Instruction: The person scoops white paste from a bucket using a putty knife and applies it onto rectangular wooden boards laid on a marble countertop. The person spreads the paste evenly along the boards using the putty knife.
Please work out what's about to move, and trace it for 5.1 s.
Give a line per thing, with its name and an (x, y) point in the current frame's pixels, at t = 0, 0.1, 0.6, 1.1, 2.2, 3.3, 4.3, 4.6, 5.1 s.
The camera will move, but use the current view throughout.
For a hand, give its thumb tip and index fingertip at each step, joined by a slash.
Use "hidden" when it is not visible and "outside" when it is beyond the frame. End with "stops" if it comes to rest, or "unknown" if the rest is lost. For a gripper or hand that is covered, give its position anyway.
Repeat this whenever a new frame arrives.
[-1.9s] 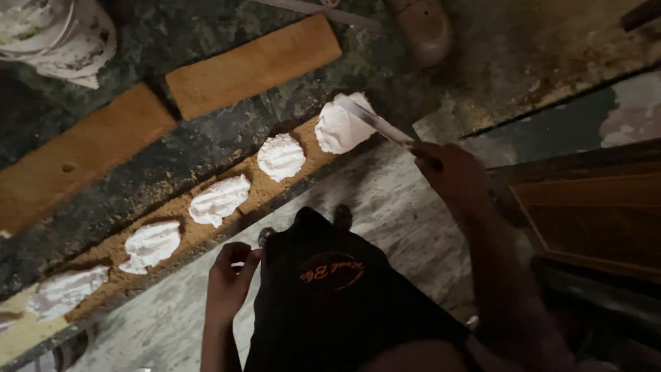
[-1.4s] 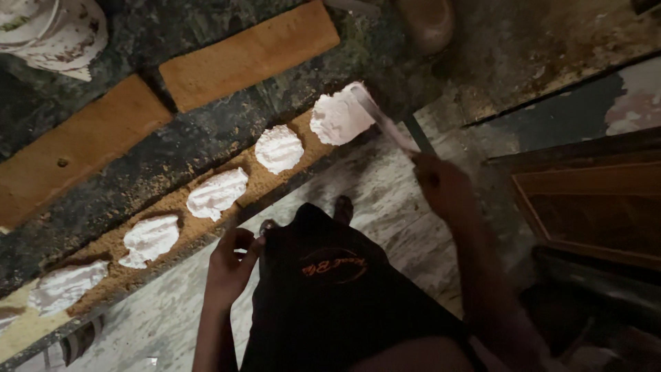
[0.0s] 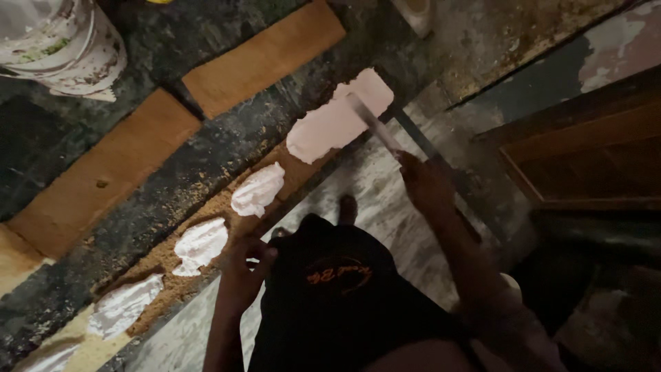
long metal spatula with dark handle: (393, 149) (388, 159) (372, 154) (340, 188) (333, 193) (369, 158) (346, 164) (354, 163) (333, 183)
left hand: (273, 251)/(266, 248) (273, 252)/(266, 249) (278, 259)/(267, 258) (278, 265)/(267, 267) (258, 272)/(246, 272) (263, 263)/(256, 258) (273, 268)/(262, 265) (260, 270)/(247, 266) (255, 266)/(244, 263)
right hand: (401, 169)/(399, 152) (404, 168)/(400, 156) (377, 185)/(372, 174) (357, 197)/(351, 186) (342, 213)/(340, 202) (379, 176)/(375, 163) (353, 185)/(347, 173) (354, 190)/(350, 181) (338, 208)/(332, 192)

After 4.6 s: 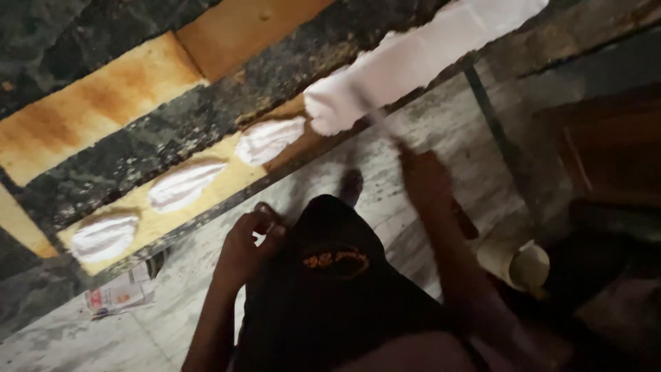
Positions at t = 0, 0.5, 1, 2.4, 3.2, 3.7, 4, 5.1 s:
long metal spatula with dark handle: (397, 142) (370, 160) (379, 152) (366, 173) (421, 125) (369, 149) (390, 138) (318, 182)
left hand: (281, 232)/(269, 224) (276, 226)/(266, 220) (273, 228)/(261, 221) (277, 232)/(264, 227) (278, 224)/(266, 217) (265, 237)/(252, 230) (260, 237)/(249, 230) (259, 236)/(249, 230)
right hand: (390, 171)/(388, 160) (370, 187)/(367, 169) (379, 180)/(380, 166) (371, 190)/(368, 174) (422, 149)/(423, 137) (371, 174)/(371, 158) (378, 169)/(385, 162) (343, 197)/(341, 184)

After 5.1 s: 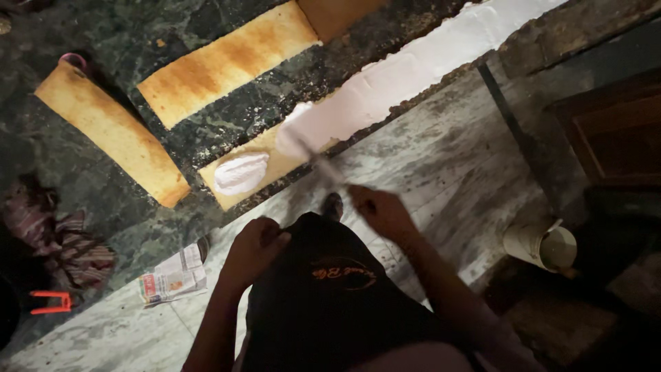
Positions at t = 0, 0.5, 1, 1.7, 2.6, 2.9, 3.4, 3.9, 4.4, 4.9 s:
long metal spatula with dark handle: (341, 181) (359, 173) (349, 182) (349, 189) (332, 192) (341, 192) (358, 189) (351, 207) (362, 191) (374, 172)
right hand: (366, 194)/(363, 182) (372, 189)/(367, 171) (370, 193)/(367, 179) (366, 203)/(361, 191) (352, 212)/(346, 198) (361, 205)/(353, 187) (373, 212)/(371, 198) (374, 223)/(371, 211) (384, 211)/(381, 195) (393, 192)/(389, 176)

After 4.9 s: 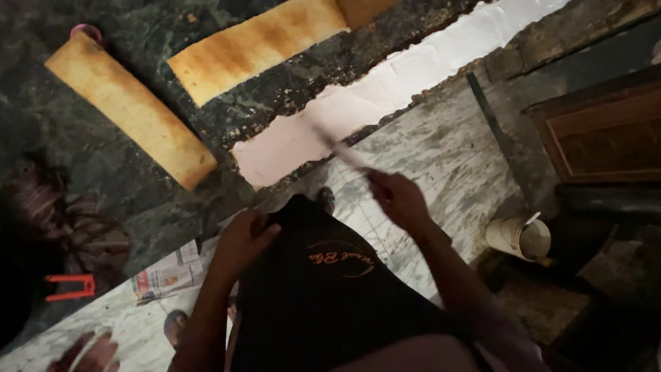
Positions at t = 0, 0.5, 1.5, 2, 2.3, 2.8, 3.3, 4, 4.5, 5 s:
long metal spatula with dark handle: (359, 165) (454, 100) (519, 51) (487, 81) outside outside (443, 5) (318, 80) (247, 132) (297, 180)
left hand: (278, 229)/(264, 223) (282, 220)/(271, 213) (293, 215)/(283, 207) (296, 206)/(281, 203) (299, 206)/(289, 199) (305, 214)/(293, 208) (313, 210)/(300, 206) (266, 245)/(251, 240) (213, 263)/(201, 259) (210, 260)/(199, 255)
right hand: (377, 185)/(375, 169) (457, 124)/(459, 106) (531, 67)/(535, 53) (509, 89)/(502, 77) outside outside (440, 14)/(435, 10) (313, 83)/(312, 81) (249, 139)/(234, 131) (313, 189)/(304, 176)

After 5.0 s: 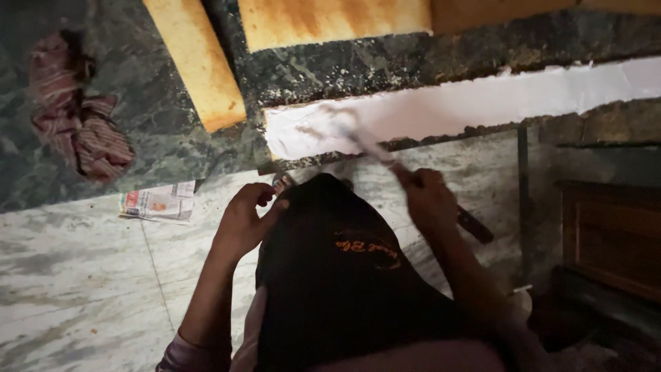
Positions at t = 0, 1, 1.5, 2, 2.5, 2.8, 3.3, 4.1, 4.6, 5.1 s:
long metal spatula with dark handle: (395, 165) (459, 162) (494, 139) (478, 83) (569, 94) (596, 93) outside (597, 198) (564, 191) (603, 182)
left hand: (285, 203)/(273, 193) (306, 201)/(293, 189) (319, 198)/(307, 184) (297, 195)/(285, 184) (292, 198)/(279, 187) (295, 203)/(286, 192) (294, 206)/(285, 190) (299, 194)/(289, 175) (307, 202)/(300, 183) (311, 206)/(301, 190)
right hand: (407, 181)/(403, 165) (441, 192)/(448, 175) (496, 169)/(499, 147) (501, 92)/(471, 80) (591, 108)/(571, 90) (617, 104)/(601, 91) outside (594, 223)/(582, 224) (566, 200)/(560, 213) (586, 207)/(589, 193)

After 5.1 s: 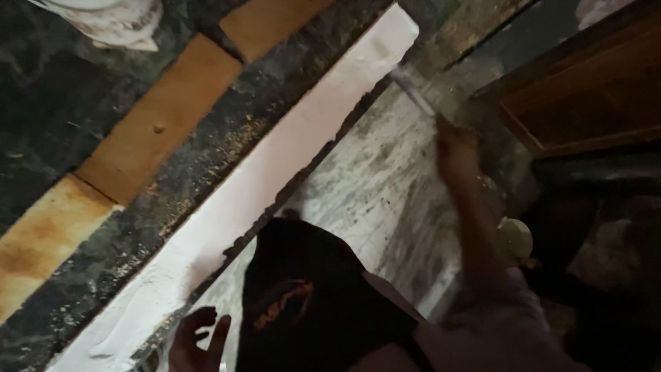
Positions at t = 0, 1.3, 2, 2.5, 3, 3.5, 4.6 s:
long metal spatula with dark handle: (435, 117) (494, 96) (435, 5) (348, 44) (316, 62) (310, 76) (117, 263)
left hand: (225, 321)/(209, 313) (259, 315)/(243, 309) (270, 326)/(252, 322) (267, 338)/(251, 336) (255, 368)/(241, 369) outside outside
right hand: (440, 144)/(434, 131) (491, 88)/(498, 92) (443, 7)/outside (348, 55)/(365, 38) (319, 49)/(325, 39) (305, 77)/(317, 62) (116, 273)/(128, 248)

